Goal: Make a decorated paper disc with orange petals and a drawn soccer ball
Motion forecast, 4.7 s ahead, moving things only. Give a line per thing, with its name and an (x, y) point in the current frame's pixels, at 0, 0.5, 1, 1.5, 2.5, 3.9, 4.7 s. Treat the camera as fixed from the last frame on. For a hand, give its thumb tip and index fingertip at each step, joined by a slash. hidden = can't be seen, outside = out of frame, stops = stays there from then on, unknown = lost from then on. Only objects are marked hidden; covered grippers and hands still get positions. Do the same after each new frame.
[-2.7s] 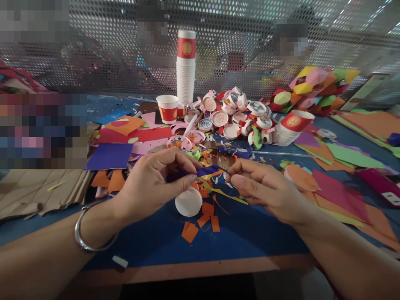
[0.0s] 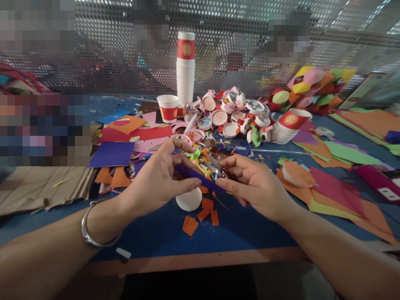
dark-handled scissors: (223, 172) (220, 179) (225, 172) (223, 175) (220, 181) (237, 194) (241, 196)
purple paper strip: (200, 178) (198, 179) (206, 170) (206, 167) (205, 174) (168, 199) (177, 187)
left hand: (203, 183)/(192, 154) (209, 187)/(200, 167) (209, 175)/(189, 167) (212, 178)/(205, 174) (202, 186)/(211, 163) (178, 192)/(185, 169) (152, 176)/(158, 169)
right hand: (215, 180)/(218, 172) (212, 187)/(215, 177) (213, 181)/(221, 171) (211, 184)/(218, 173) (214, 184)/(215, 191) (229, 196)/(237, 193) (232, 198)/(242, 193)

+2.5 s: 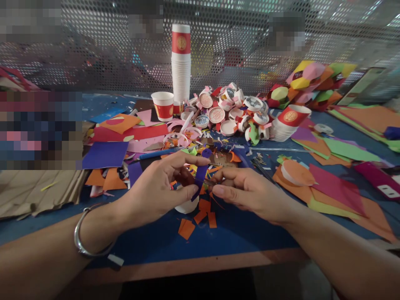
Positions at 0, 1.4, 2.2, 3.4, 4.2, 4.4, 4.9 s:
dark-handled scissors: (216, 182) (234, 194) (239, 196) (240, 198) (242, 201) (239, 202) (236, 204)
purple paper strip: (201, 175) (162, 204) (171, 191) stops
black paper square: (149, 164) (149, 164) (149, 164) (150, 170) (184, 172) (199, 184) (208, 198)
left hand: (198, 188)/(208, 164) (172, 195)/(180, 170) (145, 178)/(152, 170) (150, 179)/(142, 168) (183, 184)/(178, 171) (199, 197)/(192, 186) (212, 212)/(208, 201)
right hand: (210, 187)/(212, 192) (227, 197)/(234, 193) (229, 199)/(240, 194) (231, 200)/(239, 193) (233, 203)/(236, 198) (235, 206)/(234, 203) (232, 208)/(232, 207)

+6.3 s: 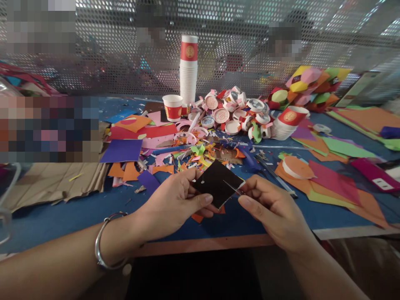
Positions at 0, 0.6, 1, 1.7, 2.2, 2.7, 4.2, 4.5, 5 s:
dark-handled scissors: (240, 193) (239, 194) (238, 195) (228, 198) (223, 191) (237, 197) (232, 187) (231, 186) (230, 190)
black paper square: (218, 183) (218, 188) (218, 192) (223, 213) (218, 215) (151, 155) (145, 156) stops
small black paper strip: hidden hidden hidden hidden (230, 186) (225, 188) (217, 164) (213, 169) (221, 177)
left hand: (218, 197)/(215, 189) (216, 183)/(216, 193) (216, 185)/(214, 197) (230, 199)/(219, 213) (228, 197)/(215, 211) (160, 149)/(160, 150) (218, 179)/(210, 162) (217, 180)/(223, 161) (215, 188)/(237, 164)
right hand: (237, 195)/(239, 200) (237, 196)/(241, 203) (235, 196)/(240, 205) (228, 200)/(231, 206) (223, 193)/(229, 204) (219, 195)/(229, 205) (228, 191)/(231, 197) stops

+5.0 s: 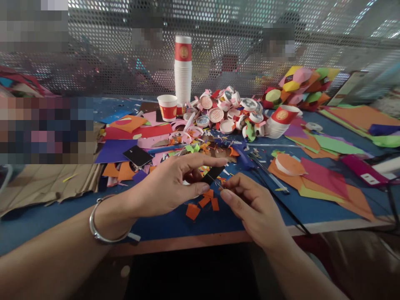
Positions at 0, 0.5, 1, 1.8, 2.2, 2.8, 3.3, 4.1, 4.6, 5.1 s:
dark-handled scissors: (223, 187) (223, 189) (223, 190) (244, 196) (238, 196) (240, 197) stops
small black paper strip: (212, 175) (213, 178) (213, 180) (162, 183) (162, 189) stops
small black paper strip: hidden hidden (220, 174) (174, 168) (169, 169) hidden hidden hidden hidden hidden
left hand: (207, 186)/(228, 162) (208, 190)/(229, 164) (207, 192)/(229, 167) (160, 180)/(176, 166) (164, 168)/(169, 168) (178, 165)/(177, 170) (177, 179)/(175, 172) (180, 181)/(177, 178) (171, 173)/(168, 173) (175, 167)/(175, 165)
right hand: (220, 191)/(224, 195) (221, 192)/(225, 196) (221, 192)/(226, 198) (231, 194)/(235, 195) (230, 197)/(237, 194) (234, 198)/(237, 190) stops

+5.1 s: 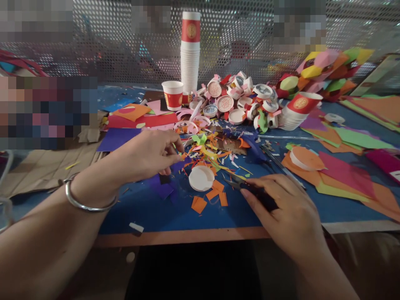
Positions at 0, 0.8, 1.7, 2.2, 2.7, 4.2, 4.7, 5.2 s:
blue glue gun: (256, 150) (256, 150) (253, 143) (264, 126) (254, 106) (244, 129) stops
small black paper strip: (165, 178) (164, 176) hidden hidden (190, 131) (192, 123) (188, 131) (194, 139)
left hand: (179, 157)/(179, 154) (163, 177)/(162, 170) (183, 140)/(184, 135) (190, 133)/(184, 134) (196, 133)/(187, 140) (198, 126)/(186, 133) (193, 135)/(186, 132) (200, 135)/(199, 138)
right hand: (245, 189)/(249, 183) (246, 190)/(248, 185) (248, 150)/(254, 147) (259, 128)/(265, 138) (258, 116)/(248, 127) (238, 146)/(252, 159) stops

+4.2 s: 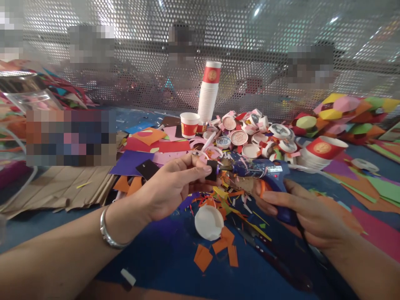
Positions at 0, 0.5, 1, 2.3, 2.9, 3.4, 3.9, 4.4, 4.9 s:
blue glue gun: (266, 176) (266, 177) (266, 177) (275, 175) (272, 176) (270, 177) (271, 179) stops
small black paper strip: (211, 170) (205, 173) (211, 183) hidden hidden hidden hidden hidden hidden
left hand: (215, 168)/(202, 172) (208, 172)/(202, 169) (217, 176)/(215, 178) (177, 168)/(184, 170) unknown
right hand: (258, 193)/(274, 208) (258, 193)/(273, 208) (258, 194)/(275, 210) (263, 193)/(276, 203) (258, 195)/(267, 198) (257, 203)/(258, 191) (259, 205)/(259, 191) (259, 204)/(262, 193) (259, 205)/(265, 197)

